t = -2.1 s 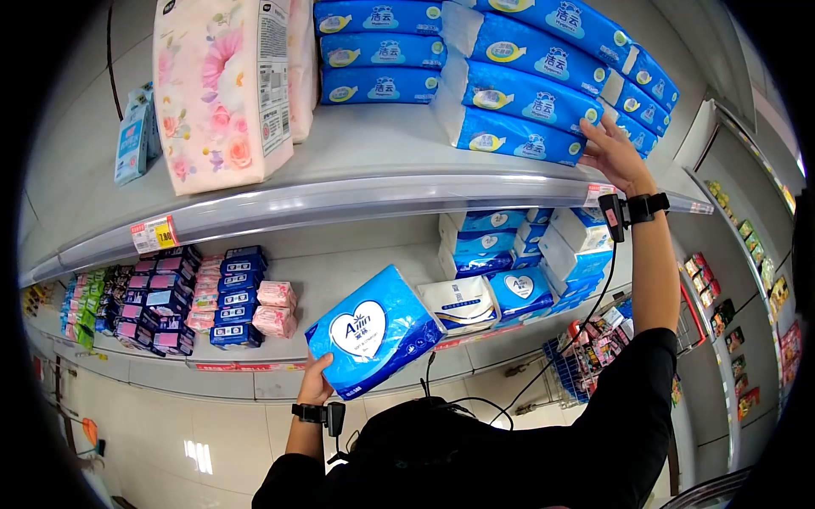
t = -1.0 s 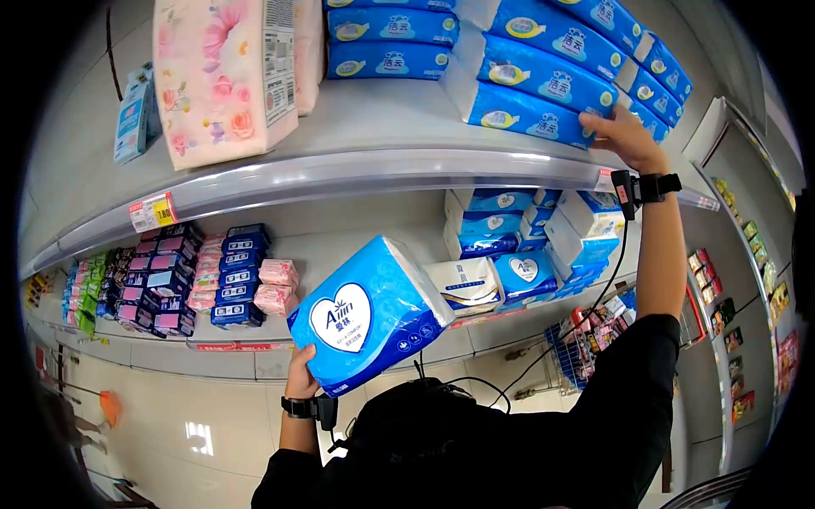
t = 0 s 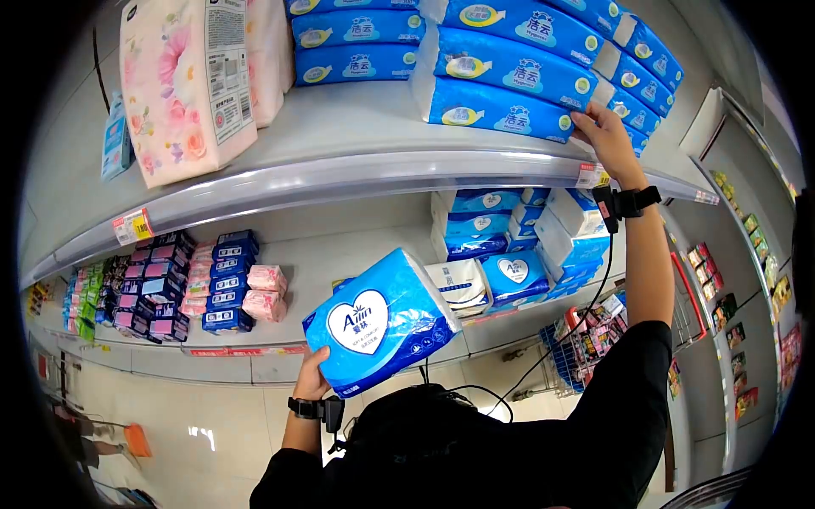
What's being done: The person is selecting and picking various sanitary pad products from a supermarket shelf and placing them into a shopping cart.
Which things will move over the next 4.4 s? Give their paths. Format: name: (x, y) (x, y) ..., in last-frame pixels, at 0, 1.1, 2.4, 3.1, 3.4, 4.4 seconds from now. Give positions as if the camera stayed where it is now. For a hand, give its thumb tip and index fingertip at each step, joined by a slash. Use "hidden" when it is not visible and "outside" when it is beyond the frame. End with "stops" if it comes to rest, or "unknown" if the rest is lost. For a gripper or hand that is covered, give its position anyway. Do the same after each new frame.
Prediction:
blue Hygienix tissue multipack: (509, 61) (455, 47) (377, 37) stops
blue Hygienix tissue multipack: (637, 79) (637, 79) (618, 85) (624, 79) stops
blue Ailin tissue pack with heart logo: hidden (385, 322) (427, 314) (462, 315) stops
right hand: (572, 109)/(563, 106) (532, 97)/(522, 92) (644, 140)/(642, 143) (647, 136)/(646, 138) (669, 144)/(662, 140) (653, 144)/(652, 143)

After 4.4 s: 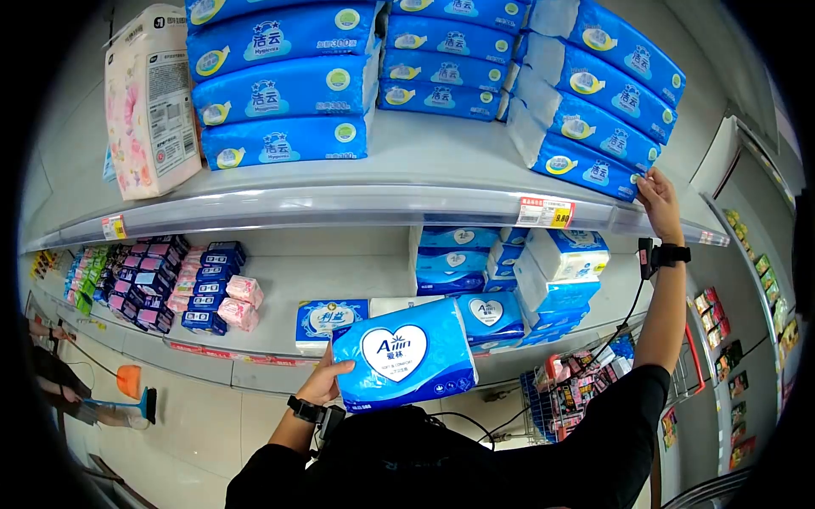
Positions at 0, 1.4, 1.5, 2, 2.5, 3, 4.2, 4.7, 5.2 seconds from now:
blue Hygienix tissue multipack: (601, 102) hidden hidden hidden (475, 123) stops
blue Ailin tissue pack with heart logo: (404, 354) (391, 335) (385, 341) (429, 375) (640, 291) (649, 147) (590, 126) stops
blue Ailin tissue pack with heart logo: (456, 237) (456, 237) (456, 237) (456, 237) (456, 237) (456, 237) (456, 237) (453, 211) (444, 234)
left hand: (354, 361)/(354, 334) (337, 346)/(332, 319) (334, 350)/(326, 322) (363, 374)/(377, 348) (526, 315)/(538, 304) (540, 301)/(551, 304) (429, 312)/(437, 317) (372, 354)/(383, 354) (363, 349)/(372, 345)
right hand: (640, 174)/(639, 174) (584, 293)/(603, 258) (558, 339)/(570, 299) (462, 421)/(436, 391) (660, 314)/(687, 271) (664, 164)/(666, 125) (537, 295)/(526, 271) (462, 238)/(474, 209) (466, 235)/(462, 228)

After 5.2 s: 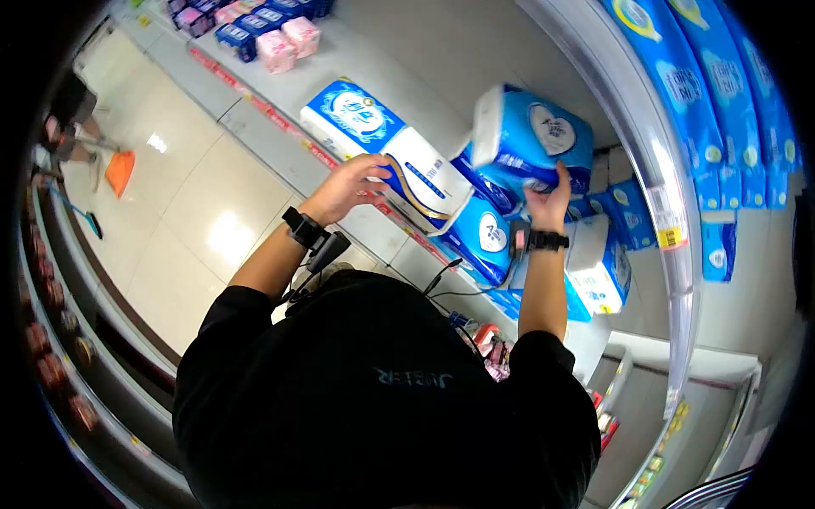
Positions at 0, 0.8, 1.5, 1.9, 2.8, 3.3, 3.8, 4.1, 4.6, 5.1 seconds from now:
blue Ailin tissue pack with heart logo: (532, 137) (651, 443) (722, 276) stops
blue Ailin tissue pack with heart logo: (532, 154) (532, 154) (532, 154) (532, 154) (521, 139) (606, 350) (786, 327) (753, 240) stops
left hand: (366, 154)/(378, 158) (541, 286)/(547, 285) (517, 254)/(525, 251) (449, 170)/(451, 175) (359, 178)/(364, 182) (502, 201)/(503, 208) (542, 266)/(541, 271) (514, 238)/(516, 243) (477, 194)/(478, 200) (425, 181)/(426, 188)
right hand: (551, 158)/(553, 150) (635, 469)/(651, 480) (721, 309)/(719, 305) (548, 288)/(559, 264) (508, 151)/(541, 130) (625, 408)/(660, 369) unknown

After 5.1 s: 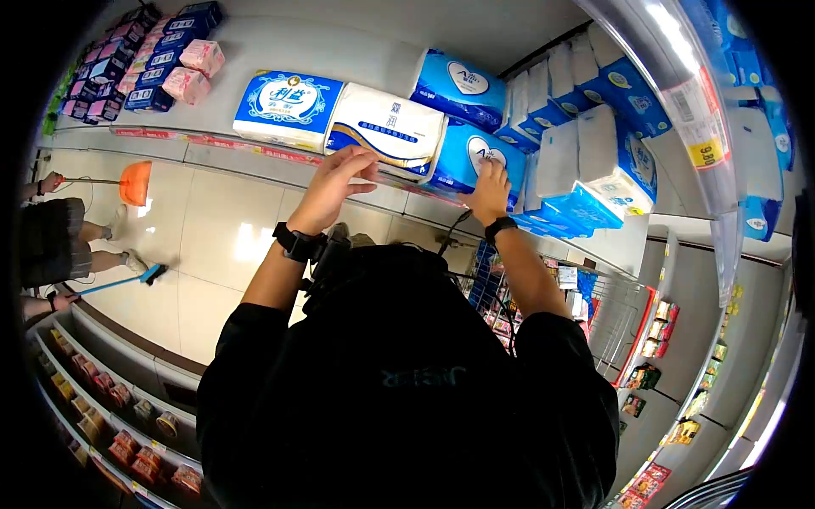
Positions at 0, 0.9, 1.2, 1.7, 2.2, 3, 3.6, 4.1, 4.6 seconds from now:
blue Ailin tissue pack with heart logo: (478, 163) (490, 152) (493, 175) (646, 290) hidden hidden hidden hidden hidden
left hand: (369, 151)/(376, 156) (426, 138)/(442, 149) (442, 136)/(478, 146) (549, 218)/(559, 199) (525, 198)/(545, 206) (469, 178)/(491, 192) (410, 157)/(442, 166) (329, 162)/(364, 164) (258, 179)/(295, 176)
right hand: (463, 189)/(481, 159) (541, 170)/(541, 171) (550, 206)/(560, 197) (624, 361)/(677, 343) unknown

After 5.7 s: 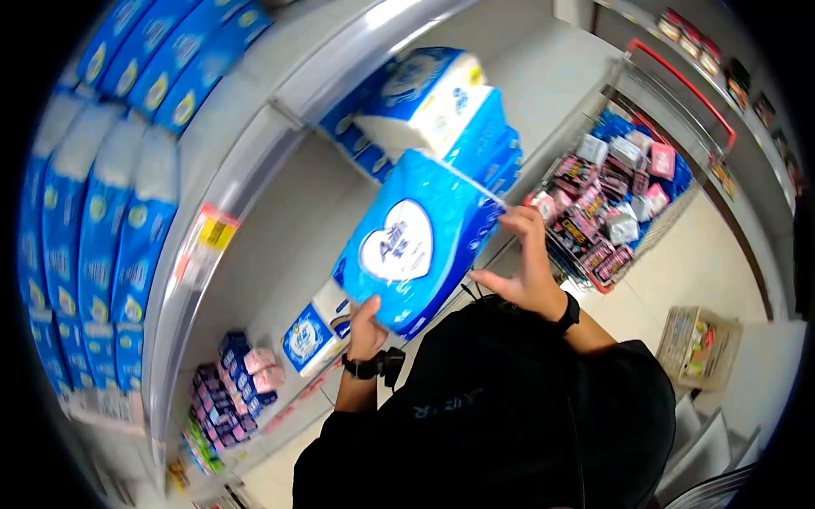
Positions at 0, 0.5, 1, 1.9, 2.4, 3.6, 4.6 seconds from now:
blue Ailin tissue pack with heart logo: (418, 242) (484, 211) (528, 129) (615, 63) (490, 58) hidden hidden
left hand: (376, 295)/(376, 267) (416, 287)/(404, 246) (457, 189)/(416, 148) (433, 281)/(449, 199) (414, 249)/(430, 182) (351, 276)/(344, 231) (346, 322)/(334, 324)
right hand: (475, 269)/(503, 221) (525, 263)/(606, 171) (517, 252)/(590, 176) (657, 141)/(647, 83) (532, 95)/outside unknown

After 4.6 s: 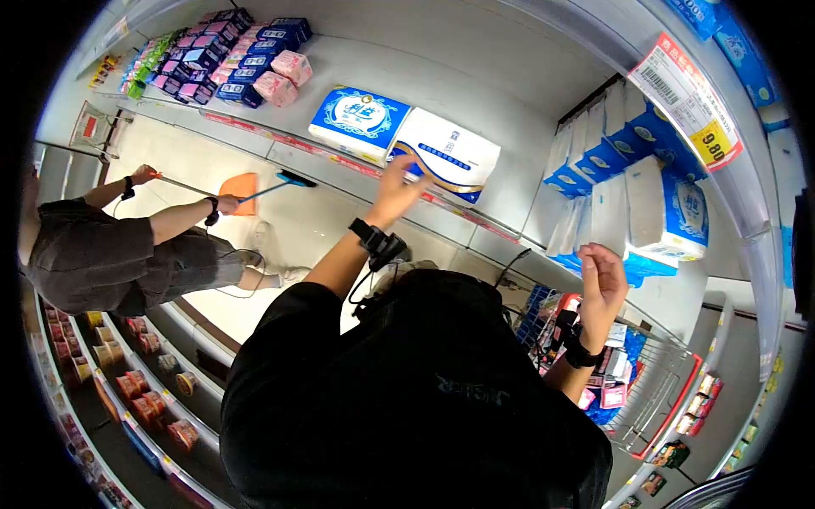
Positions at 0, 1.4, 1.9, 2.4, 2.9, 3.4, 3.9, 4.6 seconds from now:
white and blue tissue pack with ornate oval logo: (667, 210) (667, 210) (667, 210) (667, 210) (668, 215) (678, 295) (744, 436) hidden
left hand: (431, 176)/(417, 158) (644, 238)/(631, 184) (650, 239)/(638, 197) (630, 223)/(610, 195) (643, 183)/(622, 180) (660, 249)/(661, 240) (735, 415)/(754, 379) unknown
right hand: (588, 257)/(592, 245) (699, 244)/(690, 240) (702, 276)/(689, 258) (664, 297)/(655, 289) (706, 269)/(686, 251) (670, 354)/(673, 336) (710, 493)/(725, 472) unknown

